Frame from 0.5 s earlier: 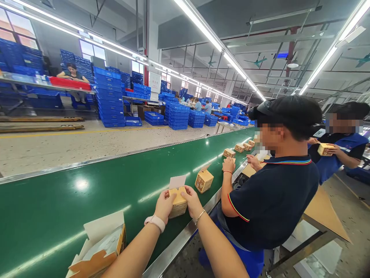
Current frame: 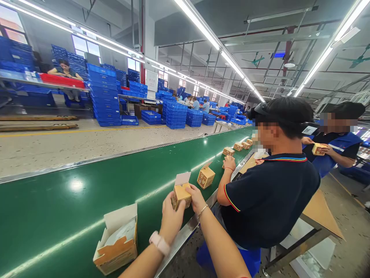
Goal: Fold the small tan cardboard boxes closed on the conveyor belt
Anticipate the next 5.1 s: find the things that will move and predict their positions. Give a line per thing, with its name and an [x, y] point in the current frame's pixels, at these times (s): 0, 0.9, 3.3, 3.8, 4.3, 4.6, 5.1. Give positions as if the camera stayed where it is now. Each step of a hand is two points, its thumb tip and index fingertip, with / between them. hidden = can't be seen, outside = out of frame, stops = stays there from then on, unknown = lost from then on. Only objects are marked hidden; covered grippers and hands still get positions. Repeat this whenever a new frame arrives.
small tan cardboard box: [182, 195] [195, 183] hidden hidden hidden hidden hidden
small tan cardboard box: [117, 243] [149, 212] [215, 165] [215, 165] [215, 165] [215, 165] hidden
small tan cardboard box: hidden hidden [187, 197] [171, 193] stops
small tan cardboard box: hidden hidden [39, 271] [39, 271] [84, 240] [92, 237] [111, 224]
left hand: [180, 201]/[173, 195] [146, 218]/[148, 202] [185, 192]/[182, 189] unknown
right hand: [185, 188]/[186, 185] [153, 231]/[148, 214] [190, 189]/[194, 185] [145, 232]/[143, 223] [93, 254]/[86, 234] [110, 225]/[101, 224] [127, 206]/[138, 197]

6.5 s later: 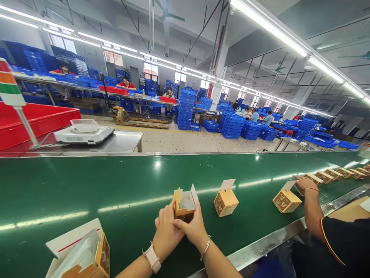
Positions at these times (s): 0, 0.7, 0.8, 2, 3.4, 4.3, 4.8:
small tan cardboard box: [185, 205] [200, 218] [202, 216] [225, 210] [270, 205] stops
small tan cardboard box: [82, 256] [82, 256] [82, 256] [82, 256] [202, 230] [217, 238] [216, 224]
left hand: [181, 219]/[171, 202] [193, 225]/[186, 205] [191, 225]/[189, 204] [216, 212]/[214, 206] [190, 236]/[194, 219] [208, 237]/[204, 234] [211, 232]/[210, 217]

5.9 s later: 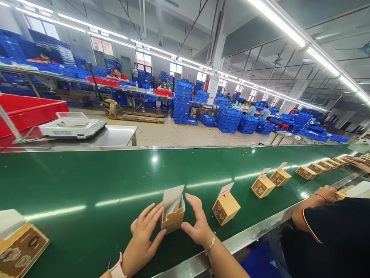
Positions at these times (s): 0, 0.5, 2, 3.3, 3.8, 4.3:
small tan cardboard box: [173, 213] [186, 208] [224, 198] stops
small tan cardboard box: [18, 247] [18, 247] [90, 227] [140, 212] [145, 214] [145, 214]
small tan cardboard box: hidden hidden hidden outside outside [75, 241]
left hand: [161, 226]/[165, 207] [180, 213]/[183, 206] [75, 249]/[70, 226] [147, 221]/[153, 208] [91, 226]/[79, 209] [82, 243]/[47, 245]
right hand: [180, 228]/[185, 200] [184, 212]/[185, 212] [104, 269]/[118, 221] [158, 206]/[162, 197] [178, 202]/[185, 196] [142, 259]/[144, 240]

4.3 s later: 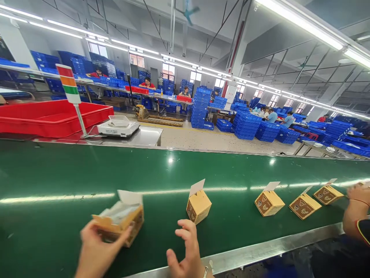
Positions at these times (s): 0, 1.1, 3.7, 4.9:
small tan cardboard box: [121, 222] [190, 225] [282, 206] [282, 206]
small tan cardboard box: hidden [34, 222] hidden [200, 217]
left hand: [127, 226]/[102, 221] [181, 225]/[175, 213] unknown
right hand: [174, 249]/[177, 232] [194, 222]/[200, 211] outside/[174, 238] [202, 215]/[201, 218]

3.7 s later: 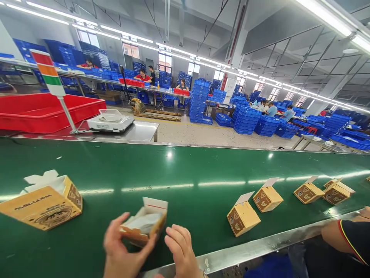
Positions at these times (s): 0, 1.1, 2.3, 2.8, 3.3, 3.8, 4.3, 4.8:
small tan cardboard box: hidden [193, 220] [285, 207] stops
small tan cardboard box: [47, 205] [47, 205] [47, 205] [165, 221] [183, 225] [200, 220] [209, 221] [227, 221]
right hand: outside/[167, 239] [198, 213]/[197, 216] [207, 255]/[215, 242] [155, 276]/[182, 219] [174, 264]/[193, 224] [205, 229]/[203, 230] [202, 234]/[200, 222] [220, 220]/[215, 219]

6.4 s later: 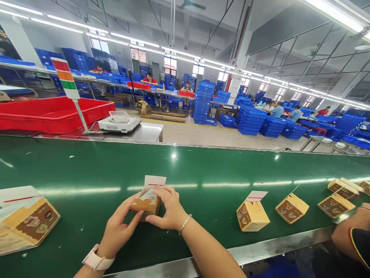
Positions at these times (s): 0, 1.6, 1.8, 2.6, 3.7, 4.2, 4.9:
small tan cardboard box: [147, 203] [170, 198] stops
small tan cardboard box: [27, 224] hidden [107, 214] [154, 214] [168, 209] stops
small tan cardboard box: hidden outside outside outside [64, 204] [124, 220] [151, 221]
right hand: [144, 224]/[151, 193] [164, 223]/[177, 206] [132, 253]/[138, 223] [165, 211]/[172, 202] [143, 260]/[151, 237] [132, 253]/[138, 229] [163, 231]/[165, 216]

